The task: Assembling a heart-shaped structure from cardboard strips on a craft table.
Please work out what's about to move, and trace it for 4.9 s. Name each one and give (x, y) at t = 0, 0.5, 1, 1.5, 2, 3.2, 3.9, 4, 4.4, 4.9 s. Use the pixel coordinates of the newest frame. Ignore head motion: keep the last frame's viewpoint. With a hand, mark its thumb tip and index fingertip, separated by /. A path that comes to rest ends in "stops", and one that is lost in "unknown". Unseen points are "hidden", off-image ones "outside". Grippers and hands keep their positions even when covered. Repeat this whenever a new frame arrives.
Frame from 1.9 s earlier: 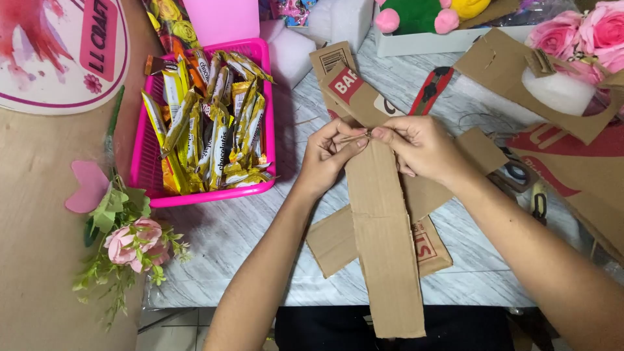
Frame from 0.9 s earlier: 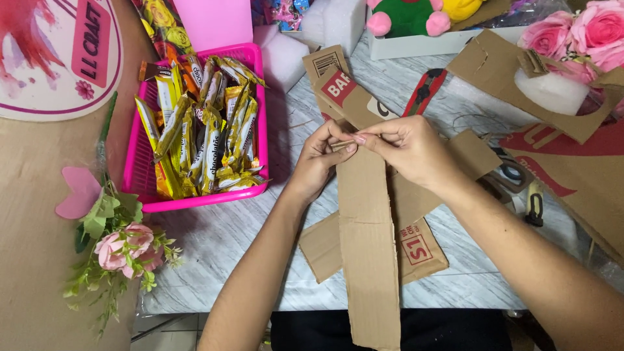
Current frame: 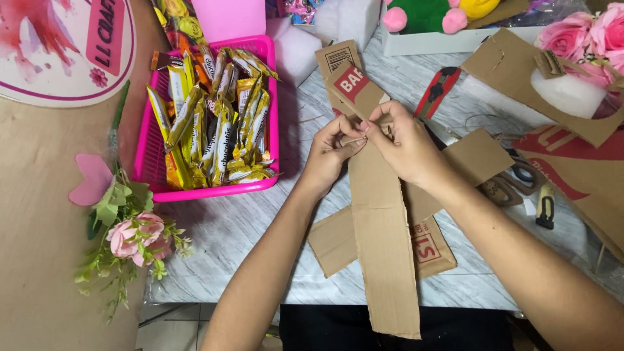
cardboard strip with 25% and BOX print: (383, 237) (398, 241) (405, 234) (398, 231) (398, 226) (397, 224) (392, 216) (394, 214) (394, 215) (392, 205)
left hand: (367, 138)/(360, 134) (375, 144)/(374, 132) (375, 141)/(370, 130) (374, 143)/(368, 136) (378, 143)/(371, 138) (372, 142)/(371, 131) (378, 145)/(368, 139) (378, 145)/(367, 140) (380, 147)/(373, 138) (377, 142)/(375, 136)
right hand: (369, 127)/(373, 122) (374, 136)/(377, 126) (379, 132)/(378, 137) (368, 140)/(368, 133) (377, 131)/(377, 132) (379, 126)/(378, 134) (378, 126)/(389, 152) (374, 125)/(391, 153) (375, 129)/(378, 145) (381, 143)/(379, 133)

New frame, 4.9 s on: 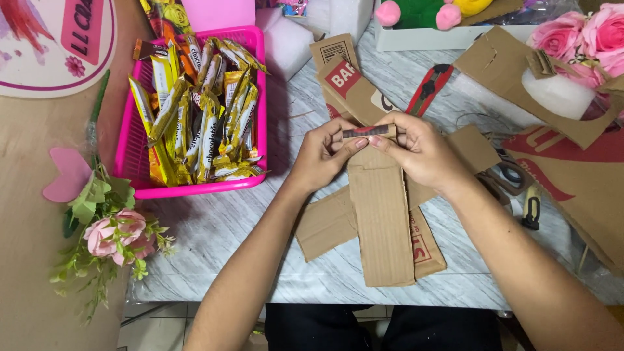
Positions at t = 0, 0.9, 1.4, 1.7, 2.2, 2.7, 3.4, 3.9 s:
cardboard strip with 25% and BOX print: (380, 205) (386, 203) (375, 196) (382, 191) (381, 185) (374, 178) (375, 175) (373, 166)
left hand: (366, 140)/(365, 135) (364, 141)/(359, 129) (362, 142)/(365, 128) (366, 145)/(360, 127) (364, 142)/(363, 118) (365, 145)/(356, 123) (363, 140)/(353, 119) (364, 138)/(352, 131)
right hand: (370, 142)/(369, 132) (366, 117)/(367, 133) (366, 141)/(370, 125) (363, 130)/(372, 143) (374, 123)/(367, 122) (367, 137)/(369, 107) (375, 113)/(368, 116) (365, 114)/(360, 129)

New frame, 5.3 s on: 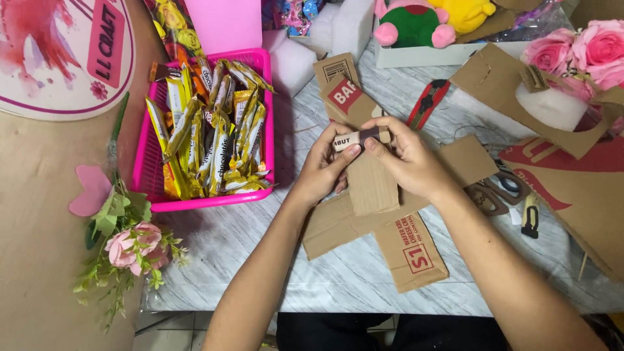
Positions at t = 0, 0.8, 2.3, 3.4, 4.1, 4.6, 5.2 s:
cardboard strip with 25% and BOX print: (371, 168) (364, 161) (358, 149) (362, 141) (363, 147) (371, 154) (385, 170)
left hand: (358, 144)/(356, 139) (356, 141)/(353, 130) (363, 149)/(353, 133) (352, 142)/(351, 130) (360, 160)/(359, 134) (370, 167)/(372, 126) (377, 192)/(379, 149)
right hand: (366, 143)/(364, 127) (363, 143)/(363, 129) (369, 133)/(362, 128) (356, 149)/(358, 131) (358, 151)/(359, 138) (366, 161)/(366, 142) (411, 199)/(427, 136)

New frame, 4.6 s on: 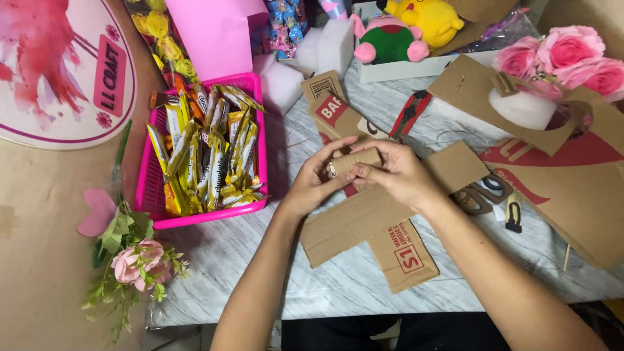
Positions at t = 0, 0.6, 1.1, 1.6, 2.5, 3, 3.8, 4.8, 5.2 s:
cardboard strip with 25% and BOX print: (355, 162) (367, 175) (314, 178) (310, 165) stops
long plain cardboard strip: (390, 206) (396, 202) (395, 191) (368, 190) (379, 274) (385, 276) (388, 283) (391, 286) (387, 267)
left hand: (354, 174)/(353, 136) (362, 197)/(361, 157) (328, 196)/(293, 168) (327, 231)/(313, 216) (370, 176)/(363, 167) (363, 174)/(359, 172) (361, 174)/(357, 173) (358, 178)/(359, 171) (355, 177)/(356, 174)
right hand: (352, 169)/(351, 152) (395, 202)/(404, 143) (426, 183)/(455, 131) (398, 154)/(409, 114) (373, 176)/(371, 171) (371, 177)/(371, 171) (368, 180)/(368, 174) (370, 176)/(367, 165) (372, 172)/(368, 160)

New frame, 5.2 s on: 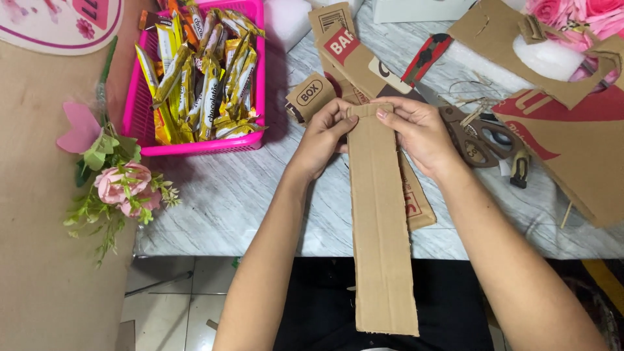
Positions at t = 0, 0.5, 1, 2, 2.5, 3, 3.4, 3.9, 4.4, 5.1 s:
long plain cardboard strip: (380, 216) (383, 226) (387, 220) (399, 221) (398, 220) (404, 215) (406, 213) (410, 210) (411, 209) (404, 211)
left hand: (357, 117)/(359, 115) (353, 118)/(353, 116) (364, 123)/(361, 114) (364, 123)/(361, 118) (366, 116)/(364, 117) (366, 124)/(360, 112) (364, 110)/(375, 130) (364, 111)/(367, 132) (361, 111)/(366, 130) (371, 115)/(370, 123)

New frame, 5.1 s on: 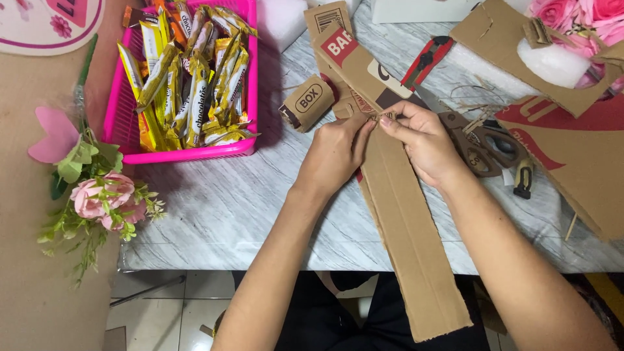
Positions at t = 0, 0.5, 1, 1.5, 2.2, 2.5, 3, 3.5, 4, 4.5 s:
long plain cardboard strip: (407, 224) (412, 227) (420, 225) (416, 226) (424, 224) (415, 224) (402, 230) (398, 229) (408, 234) (404, 223)
left hand: (372, 123)/(370, 132) (372, 132)/(367, 123) (379, 125)/(365, 122) (375, 120)/(366, 118) (375, 118)/(379, 116) (380, 112)/(386, 107) (372, 116)/(383, 114) (367, 118)/(366, 108) (365, 114)/(365, 112) (360, 112)/(367, 121)
right hand: (385, 119)/(381, 117) (385, 124)/(380, 122) (388, 115)/(376, 110) (386, 116)/(381, 124) (385, 111)/(379, 125) (384, 109)/(377, 123) (388, 112)/(384, 124) (386, 116)/(383, 106) (389, 115)/(386, 109) (385, 114)/(383, 104)

